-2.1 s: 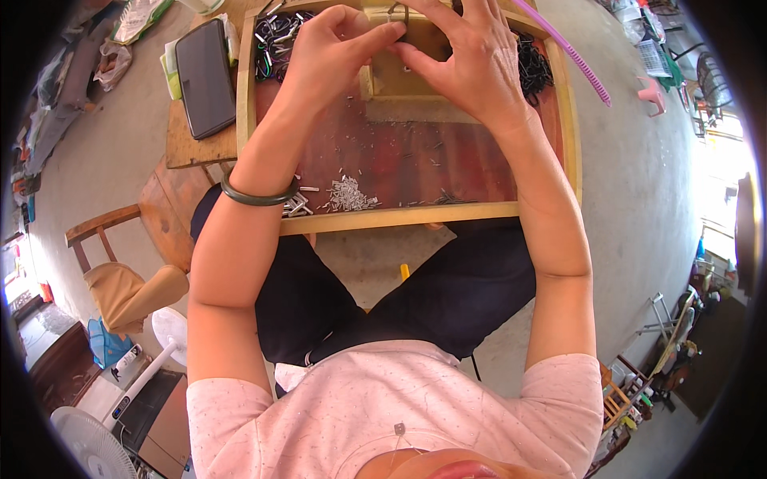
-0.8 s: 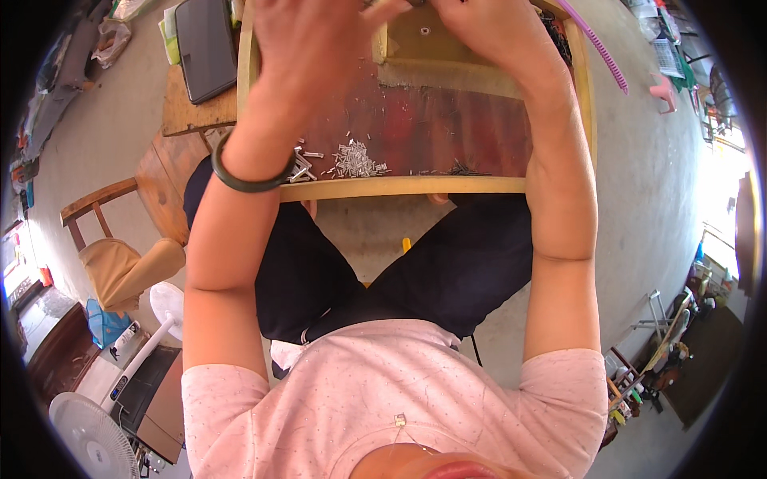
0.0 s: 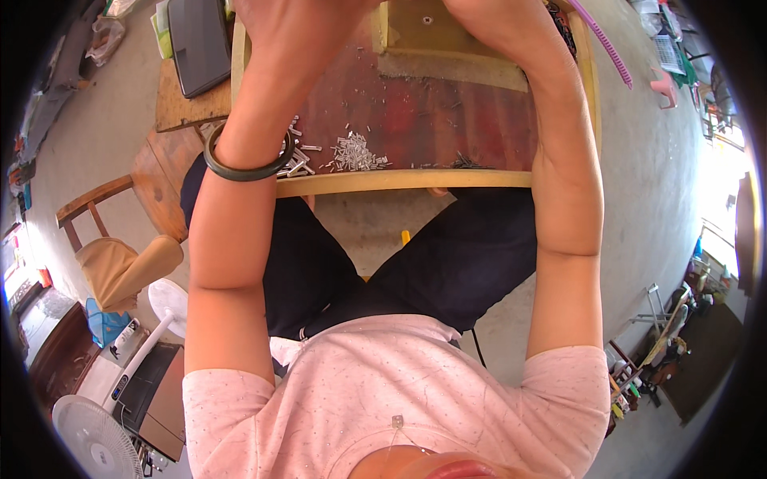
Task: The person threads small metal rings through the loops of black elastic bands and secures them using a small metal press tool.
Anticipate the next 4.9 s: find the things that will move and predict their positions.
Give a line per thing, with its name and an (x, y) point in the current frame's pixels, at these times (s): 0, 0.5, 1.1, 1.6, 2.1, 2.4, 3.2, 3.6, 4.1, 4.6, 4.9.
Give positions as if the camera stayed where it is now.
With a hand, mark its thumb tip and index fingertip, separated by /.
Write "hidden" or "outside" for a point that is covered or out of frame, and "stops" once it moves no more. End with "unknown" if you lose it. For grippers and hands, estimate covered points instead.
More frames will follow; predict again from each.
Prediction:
small silver metal tube: hidden hidden hidden hidden hidden hidden hidden hidden hidden (328, 111) (406, 75)
left hand: outside outside outside outside outside outside outside outside outside outside (387, 23)/(385, 16)
right hand: outside (395, 128)/(392, 120) (383, 133)/(388, 127) outside outside outside outside outside (338, 126)/(335, 116) (350, 114)/(349, 102) (423, 81)/(424, 63)

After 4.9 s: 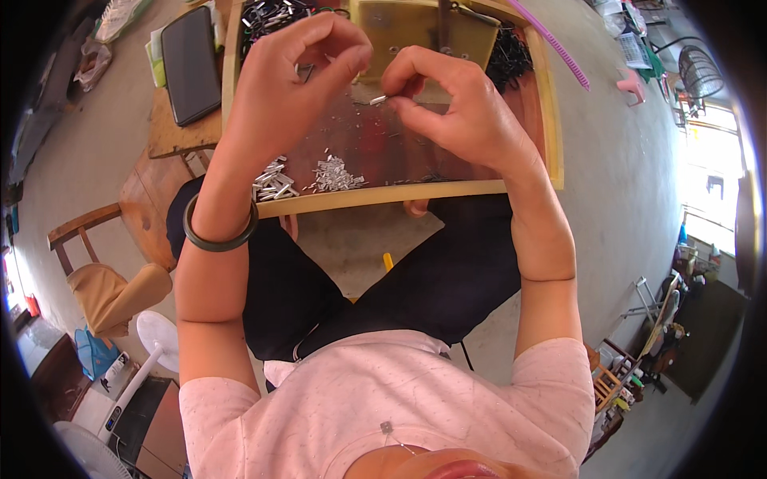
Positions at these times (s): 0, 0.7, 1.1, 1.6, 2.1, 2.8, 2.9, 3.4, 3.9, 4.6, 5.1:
small silver metal tube: (379, 99) (399, 59) (405, 66) (420, 76) (416, 72) hidden hidden hidden hidden (422, 71) (416, 66)
left hand: (361, 55)/(359, 48) (391, 71)/(391, 57) (400, 75)/(397, 63) (414, 87)/(412, 78) (418, 80)/(416, 76) (393, 67)/(394, 69) (398, 65)/(397, 68) (389, 66)/(389, 69) (403, 84)/(403, 83) (414, 78)/(412, 73) (409, 74)/(406, 67)
right hand: (393, 103)/(393, 88) (432, 130)/(432, 126) (435, 131)/(433, 123) (442, 78)/(437, 63) (432, 76)/(428, 66) (432, 138)/(434, 135) (431, 141)/(433, 139) (431, 155)/(437, 148) (438, 134)/(438, 125) (436, 67)/(422, 58) (431, 69)/(423, 63)

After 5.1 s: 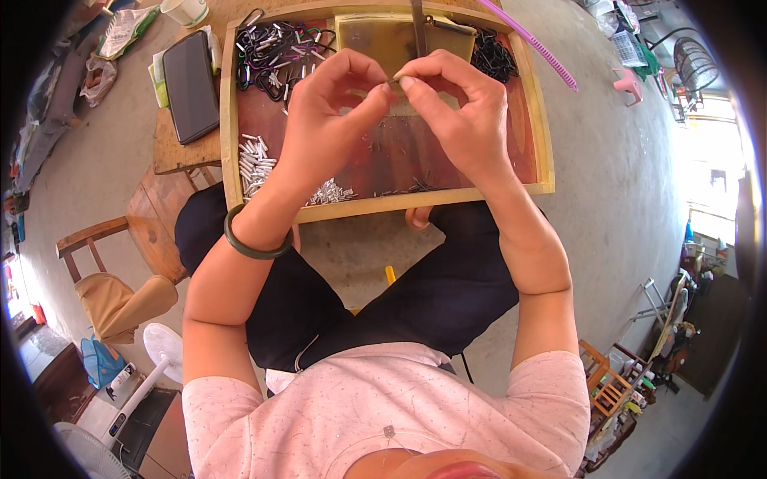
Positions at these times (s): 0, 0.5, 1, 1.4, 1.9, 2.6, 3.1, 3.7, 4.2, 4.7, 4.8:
small silver metal tube: (392, 81) (400, 97) (393, 97) (387, 96) (376, 81) (357, 26) stops
black D-shaped loop: hidden hidden hidden hidden hidden hidden hidden hidden (511, 66) (486, 78) (457, 67)
left hand: (386, 89)/(383, 82) (379, 96)/(380, 88) (374, 99)/(374, 91) (376, 104)/(377, 95) (374, 93)/(377, 83) (315, 33)/(317, 25) (300, 33)/(306, 32) (313, 32)/(319, 32) (325, 38)/(330, 36) (363, 62)/(365, 66) (365, 61)/(369, 71)
right hand: (406, 83)/(399, 78) (409, 90)/(402, 91) (401, 92)/(398, 96) (400, 96)/(396, 100) (394, 84)/(381, 72) (374, 8)/(370, 12) (378, 25)/(360, 13) (488, 90)/(486, 80) (511, 82)/(513, 74) (491, 82)/(490, 70) (470, 78)/(467, 65)

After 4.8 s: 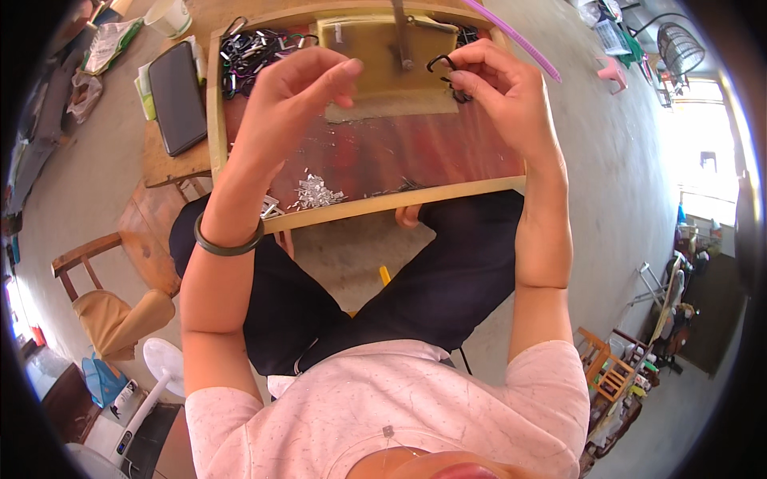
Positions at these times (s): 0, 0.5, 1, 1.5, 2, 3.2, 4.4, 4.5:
black D-shaped loop: (441, 66) (356, 43) (349, 31) (349, 28) (351, 29) hidden hidden hidden
left hand: (350, 64)/(354, 74) (350, 51)/(348, 60) (335, 26)/(318, 32) (346, 37)/(325, 43) (346, 43)/(319, 70) (327, 43)/(292, 16) (332, 47)/(288, 16) (334, 48)/(289, 16)
right hand: (454, 75)/(451, 63) (373, 64)/(353, 21) (357, 46)/(350, 1) (354, 44)/(349, 1) (357, 47)/(352, 5) (360, 28)/outside stops

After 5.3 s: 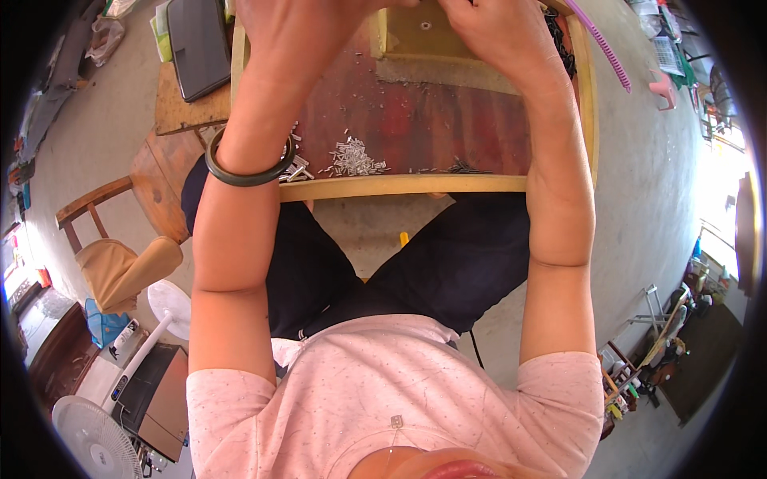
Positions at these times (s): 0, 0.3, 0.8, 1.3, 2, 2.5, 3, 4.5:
right hand: outside outside (431, 36)/outside (369, 131)/(368, 127) outside outside outside outside

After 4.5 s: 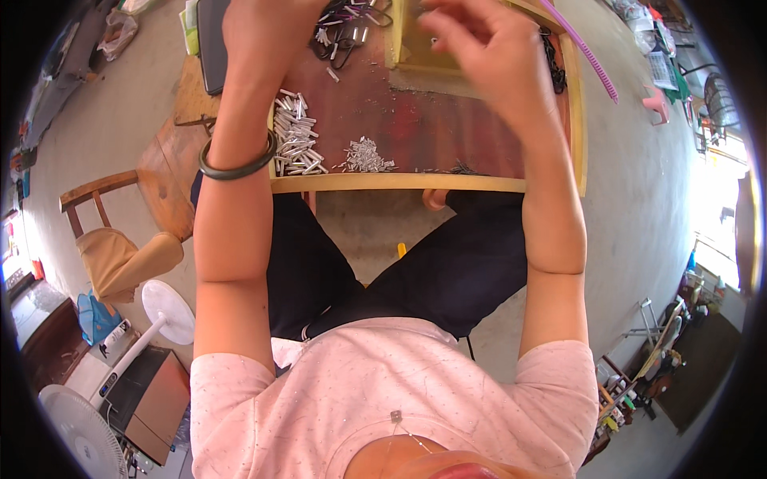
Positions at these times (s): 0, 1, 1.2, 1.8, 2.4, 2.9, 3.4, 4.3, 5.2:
small silver metal tube: hidden (440, 46) (447, 47) (447, 47) (447, 48) (454, 53) (453, 63) (451, 81) (457, 80)
left hand: outside (393, 30)/(391, 17) (432, 62)/(431, 44) (410, 34)/(411, 18) (438, 54)/(438, 44) (447, 61)/(449, 50) (430, 58)/(431, 58) (444, 86)/(441, 86) (450, 86)/(447, 87)
right hand: (427, 19)/(420, 10) (443, 32)/(426, 25) (459, 36)/(441, 27) (437, 126)/(435, 112) (471, 87)/(469, 72) (468, 52)/(463, 39) (465, 90)/(461, 78) (480, 97)/(484, 88) (475, 85)/(480, 74)

